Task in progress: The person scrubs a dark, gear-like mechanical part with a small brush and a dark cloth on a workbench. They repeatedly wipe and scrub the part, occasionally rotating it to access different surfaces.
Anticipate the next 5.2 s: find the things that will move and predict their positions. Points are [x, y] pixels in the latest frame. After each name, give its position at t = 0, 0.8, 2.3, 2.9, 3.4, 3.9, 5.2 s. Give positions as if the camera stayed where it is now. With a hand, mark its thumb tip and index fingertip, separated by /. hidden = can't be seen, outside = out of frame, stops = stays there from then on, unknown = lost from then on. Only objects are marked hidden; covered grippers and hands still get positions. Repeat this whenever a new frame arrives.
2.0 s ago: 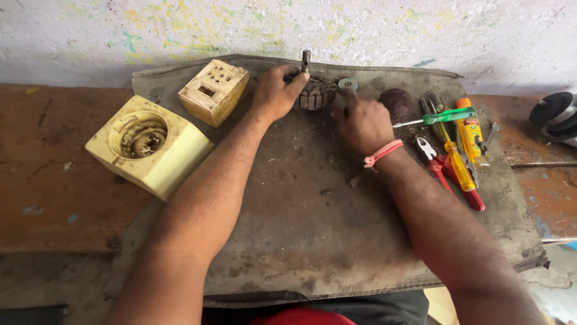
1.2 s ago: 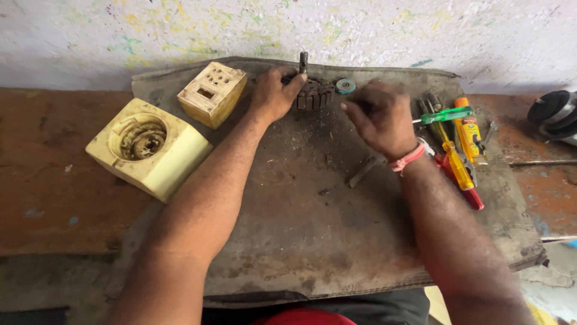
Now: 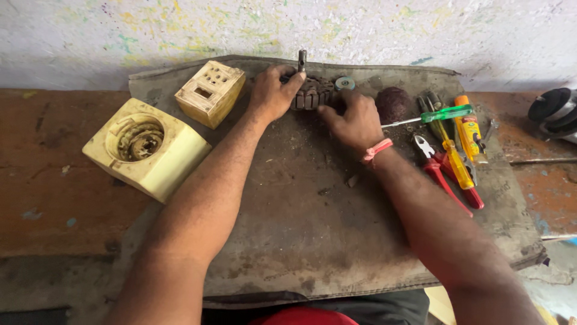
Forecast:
dark gear-like motor stator with metal shaft: [306, 92] [306, 93] [308, 94] [305, 93] [307, 91] [306, 97] [301, 73]
left hand: [304, 75]/[293, 73] [303, 75]/[292, 72] [307, 82]/[303, 65] [304, 78]/[302, 65] [314, 72]/[287, 45] [313, 69]/[288, 55] [307, 77]/[277, 42]
right hand: [321, 110]/[336, 101] [344, 95]/[341, 85] [492, 65]/[508, 59] [319, 117]/[333, 70] [341, 99]/[343, 102] [344, 101]/[332, 105] [314, 109]/[329, 94]

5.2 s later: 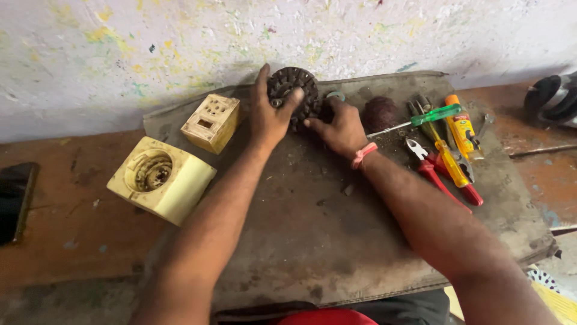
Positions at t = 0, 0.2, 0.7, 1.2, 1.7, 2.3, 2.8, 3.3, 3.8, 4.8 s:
dark gear-like motor stator with metal shaft: [293, 93] [292, 98] [310, 102] [296, 107] [290, 102] [290, 105] stops
left hand: [298, 96]/[268, 67] [308, 122]/[268, 73] [298, 76]/[289, 93] [291, 80]/[278, 93] [280, 72]/[274, 89] [280, 75]/[271, 89] [283, 75]/[273, 89] [283, 75]/[275, 89] [287, 77]/[276, 91] [288, 79]/[276, 91]
right hand: [307, 125]/[321, 109] [316, 122]/[324, 99] [330, 122]/[337, 89] [335, 112]/[335, 98] [352, 107]/[347, 108] [416, 73]/[414, 78] [377, 94]/[383, 79] [421, 78]/[421, 69] [315, 128]/[319, 91] [371, 73]/[359, 90]

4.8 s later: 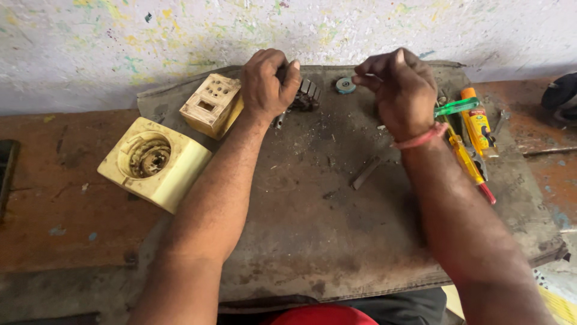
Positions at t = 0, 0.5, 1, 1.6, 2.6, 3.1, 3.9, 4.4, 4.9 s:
left hand: [296, 62]/[281, 75] [295, 62]/[281, 75] [296, 61]/[282, 75] [293, 62]/[280, 77] [296, 67]/[284, 78] [307, 79]/[292, 84] [294, 64]/[284, 77] stops
right hand: [390, 59]/[375, 77] [437, 48]/[425, 64] [321, 114]/[324, 79] [324, 116]/[331, 126] [393, 62]/[383, 80] [418, 46]/[404, 59] [467, 51]/[481, 32] [333, 95]/[330, 83] [373, 85]/[375, 88]

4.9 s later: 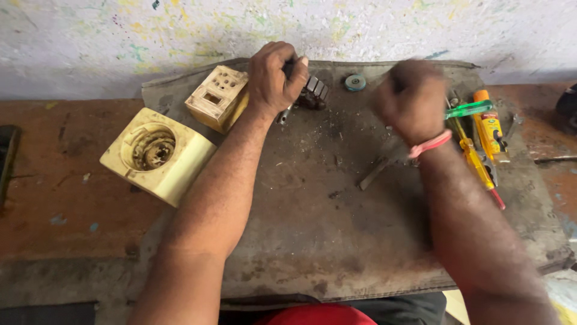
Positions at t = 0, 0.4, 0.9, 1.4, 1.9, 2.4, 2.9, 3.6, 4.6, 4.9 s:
right hand: [385, 84]/[387, 87] [382, 136]/[378, 135] [424, 84]/[428, 59] [332, 98]/[337, 88] [331, 120]/[335, 118] [367, 140]/[366, 138] [407, 78]/[421, 53] [338, 95]/[334, 100] [478, 63]/[477, 54] [346, 101]/[355, 63]

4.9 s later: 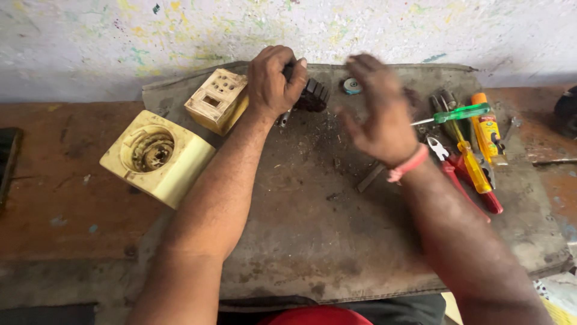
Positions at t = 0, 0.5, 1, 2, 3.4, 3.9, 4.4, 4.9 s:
left hand: [302, 61]/[292, 73] [308, 63]/[295, 72] [314, 70]/[298, 78] [313, 80]/[297, 83] [302, 66]/[291, 74] stops
right hand: [344, 102]/[354, 64] [346, 82]/[347, 85] [359, 76]/[352, 84] [404, 51]/[396, 61] [323, 118]/[336, 77] [324, 129]/[329, 131] [367, 107]/[362, 120] [449, 75]/[435, 88]

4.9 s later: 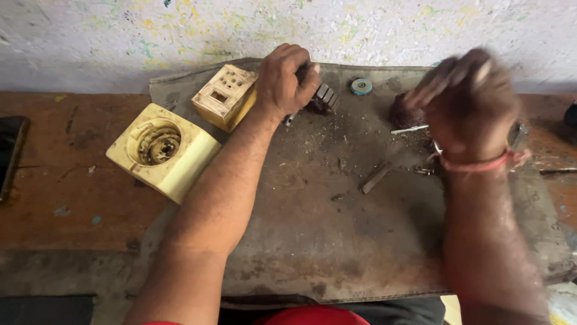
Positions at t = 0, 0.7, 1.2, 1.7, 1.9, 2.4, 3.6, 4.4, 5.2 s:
right hand: [466, 80]/[451, 92] [448, 73]/[466, 57] [350, 109]/[352, 103] [345, 113]/[343, 120] [361, 129]/[357, 129] [367, 124]/[361, 135] [341, 113]/[359, 86] [346, 112]/[350, 109] [366, 93]/[360, 92]

